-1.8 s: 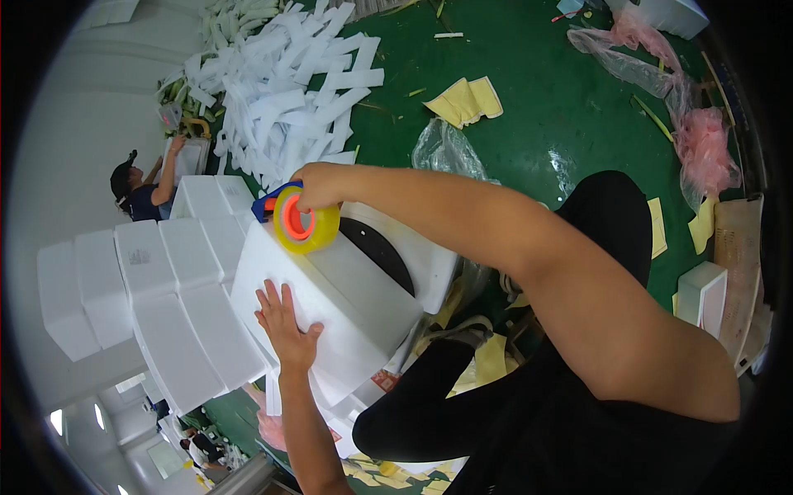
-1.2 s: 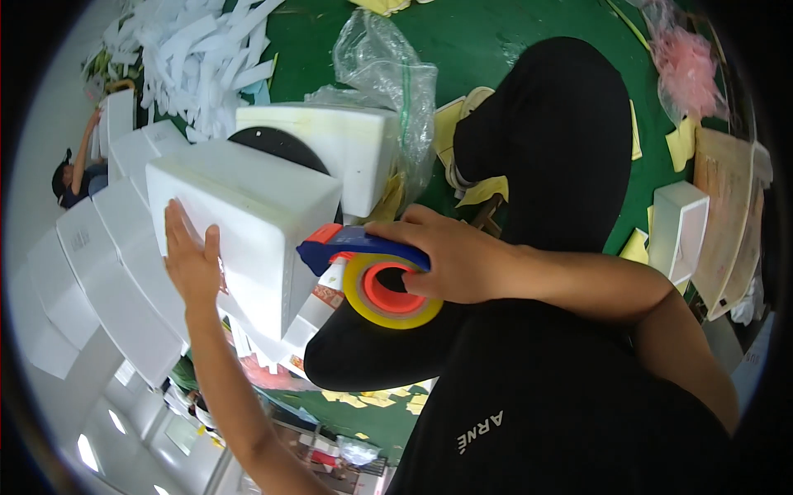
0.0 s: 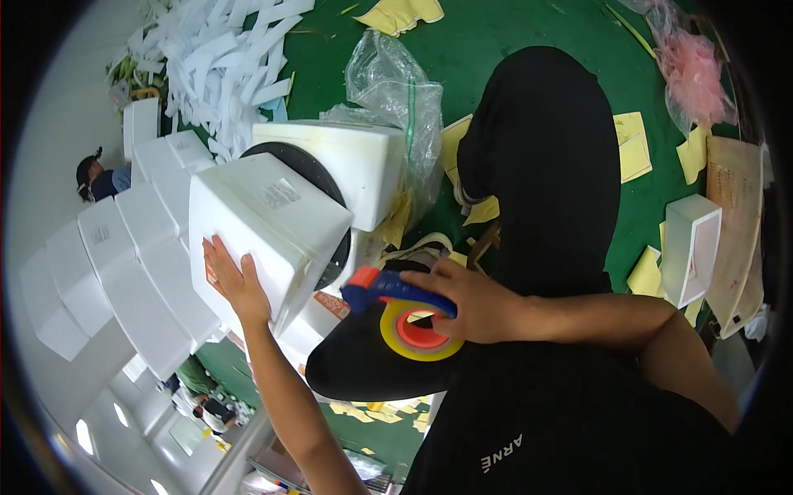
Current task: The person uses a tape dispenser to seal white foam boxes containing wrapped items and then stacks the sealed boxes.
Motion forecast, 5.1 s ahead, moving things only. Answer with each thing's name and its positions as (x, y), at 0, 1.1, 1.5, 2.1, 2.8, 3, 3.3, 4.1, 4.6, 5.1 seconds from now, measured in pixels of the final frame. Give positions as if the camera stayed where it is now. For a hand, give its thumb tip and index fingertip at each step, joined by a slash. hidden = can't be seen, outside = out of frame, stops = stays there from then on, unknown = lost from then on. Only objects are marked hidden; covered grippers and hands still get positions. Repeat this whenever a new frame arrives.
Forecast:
tape dispenser with yellow tape roll: (409, 317) (388, 315) (252, 158) (300, 151) (361, 190) (364, 181) (333, 166) (440, 274) (404, 354) (332, 331)
white foam box with red label: (266, 238) (269, 245) (260, 248) (251, 244) (235, 264) (251, 258) (239, 259) (241, 202) (238, 273) (223, 238)
left hand: (246, 255)/(215, 237) (223, 280)/(202, 283) (233, 303)/(248, 310) (264, 346)/(261, 329) (235, 216)/(219, 195) (246, 240)/(228, 209) (255, 271)/(237, 223) (165, 269)/(168, 279) (207, 231)/(189, 216) (205, 238)/(186, 222)
right hand: (438, 326)/(412, 275) (388, 300)/(366, 283) (266, 160)/(259, 161) (305, 159)/(294, 152) (376, 185)/(345, 160) (374, 179)/(360, 158) (345, 168)/(330, 150) (462, 284)/(429, 234) (425, 347)/(382, 327) (332, 328)/(318, 324)

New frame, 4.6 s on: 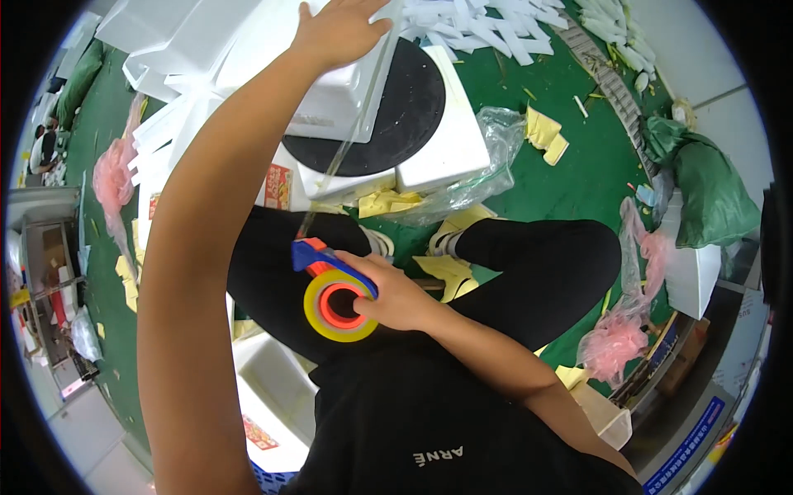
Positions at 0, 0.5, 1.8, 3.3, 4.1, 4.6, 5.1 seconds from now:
tape dispenser with yellow tape roll: (336, 295) (268, 207) (450, 71) (389, 260) (351, 192) (252, 198) (506, 190)
white foam box with red label: (316, 68) (358, 43) (336, 65) (342, 32) (345, 24) (347, 19) (366, 39)
left hand: (381, 25)/(381, 1) (368, 22)/outside (247, 113)/(259, 101) outside unknown
right hand: (363, 306)/(345, 254) (278, 205)/(261, 186) (442, 75)/(420, 64) (402, 254)/(386, 213) (364, 195)/(341, 160) (256, 194)/(243, 172) (498, 187)/(470, 173)

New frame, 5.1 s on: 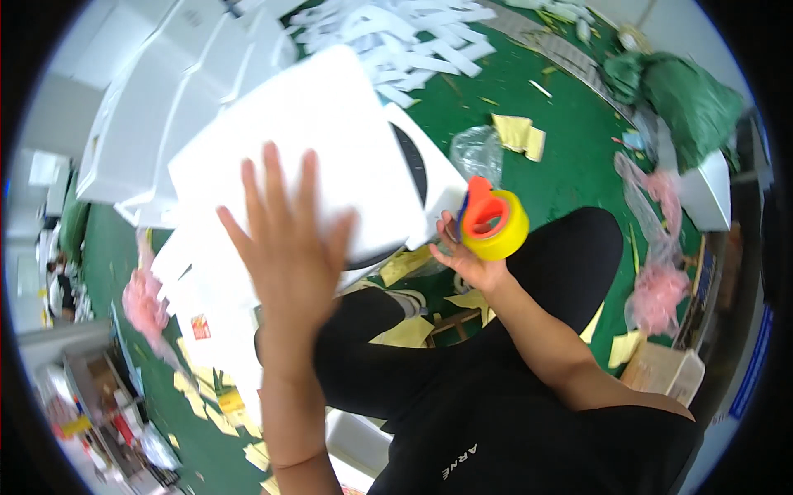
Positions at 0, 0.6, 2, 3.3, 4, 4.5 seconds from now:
tape dispenser with yellow tape roll: (491, 220) hidden (381, 399) (310, 197) (464, 198) (482, 224)
white foam box with red label: (304, 167) (336, 281) outside stops
white foam box of wrapped corn: (121, 142) (121, 142) (121, 142) (165, 156) (339, 167) (350, 162)
white foam lid with red label: hidden (228, 259) (228, 259) (228, 259) (228, 259) (267, 260)
left hand: (329, 212)/(282, 159) (313, 435)/(259, 371) outside/(247, 490) (166, 235)/(139, 230) (325, 261)/(295, 245) (273, 319)/(243, 315)
right hand: (482, 221)/(453, 218) (417, 263)/(391, 268) (360, 396)/(356, 410) (277, 232)/(275, 205) (453, 198)/(439, 188) (465, 225)/(456, 212)

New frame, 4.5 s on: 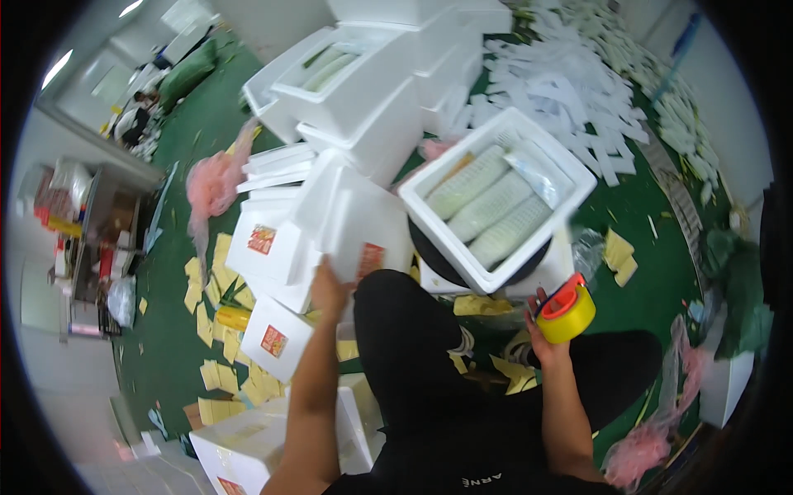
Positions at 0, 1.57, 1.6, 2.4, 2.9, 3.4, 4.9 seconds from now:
tape dispenser with yellow tape roll: (565, 309) (577, 250) (579, 241) (519, 340) (519, 358) (523, 370) (551, 159)
white foam box of wrapped corn: (496, 200) (488, 203) (488, 203) (509, 207) (440, 187) (460, 239) (448, 236)
white foam lid with red label: (362, 233) (457, 159) (457, 159) (466, 162) (399, 135) (405, 190) (417, 212)
left hand: (340, 283)/(315, 263) (485, 221)/(508, 183) (486, 223)/(507, 182) (513, 220)/(534, 179) (479, 113)/(462, 94) (473, 227)/(485, 181) (387, 216)/(396, 211)
right hand: (554, 303)/(550, 289) (581, 262)/(588, 247) (583, 251)/(590, 236) (523, 359)/(529, 313) (522, 377)/(534, 336) (527, 390)/(540, 348) (550, 173)/(530, 168)

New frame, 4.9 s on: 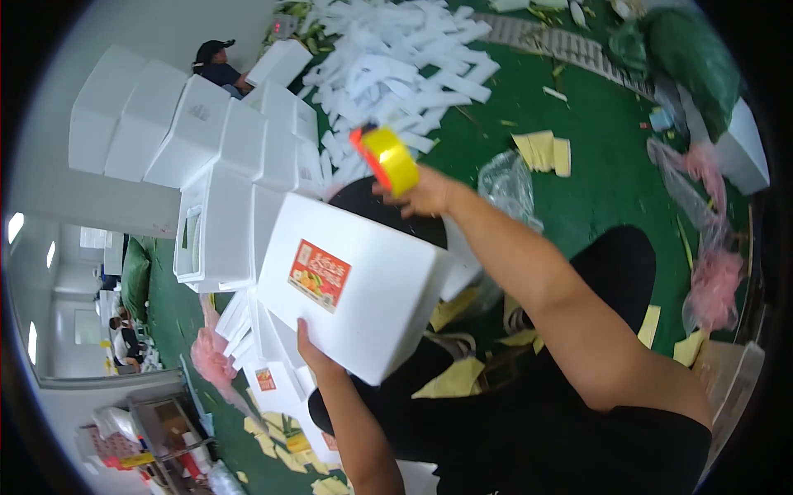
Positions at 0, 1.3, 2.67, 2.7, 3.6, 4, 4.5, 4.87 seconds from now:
tape dispenser with yellow tape roll: (387, 158) (490, 196) (459, 273) (462, 276) (446, 250) (496, 360) (456, 387) (353, 363)
white foam box of wrapped corn: (365, 291) (341, 227) (301, 216) (301, 216) (382, 240) (308, 226) (311, 285) (312, 283)
white foam lid with red label: (341, 282) (254, 260) hidden hidden hidden hidden hidden hidden
left hand: (303, 321)/(314, 306) (232, 308)/(207, 253) (421, 226)/(399, 215) (418, 230)/(399, 219) (368, 255)/(368, 198) (221, 177)/(218, 186) (290, 234)/(262, 201) (298, 229)/(256, 200)
right hand: (394, 173)/(378, 183) (500, 200)/(497, 188) (486, 271)/(479, 234) (486, 276)/(475, 241) (469, 254)/(446, 221) (508, 369)/(503, 325) (474, 394)/(460, 352) (363, 364)/(346, 330)

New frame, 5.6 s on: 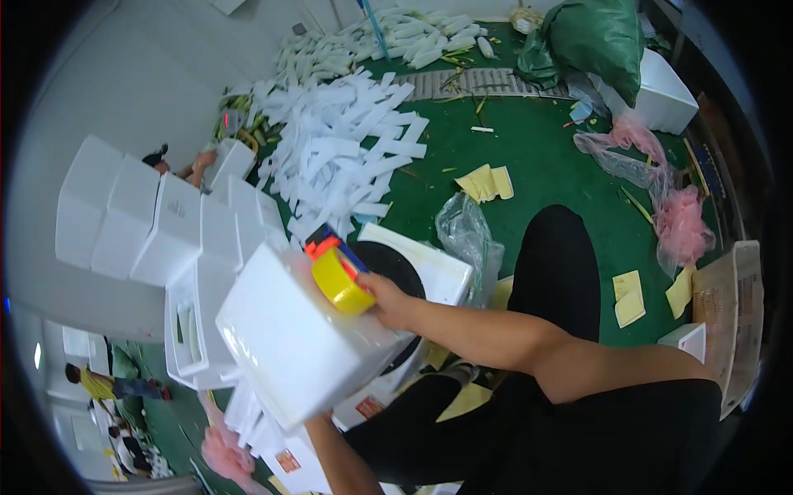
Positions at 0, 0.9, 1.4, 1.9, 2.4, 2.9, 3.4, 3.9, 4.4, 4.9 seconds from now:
tape dispenser with yellow tape roll: (338, 271) (385, 280) (506, 341) (486, 385) (383, 380) (451, 252) (392, 442) outside outside (463, 292)
white foam box of wrapped corn: (310, 334) (354, 319) (363, 300) (315, 309) (313, 300) (321, 296) (353, 421) hidden hidden hidden
left hand: (278, 372)/(287, 355) (335, 313)/(334, 270) (301, 259)/(288, 257) (320, 296)/(297, 265) (345, 274)/(311, 249) (261, 289)/(239, 302) (310, 476)/(266, 464) unknown
right hand: (354, 275)/(341, 275) (395, 275)/(372, 253) (518, 342)/(498, 310) (502, 386)/(482, 355) (393, 377)/(371, 364) (454, 263)/(431, 274) (419, 327)/(402, 343) outside outside (457, 309)/(447, 313)

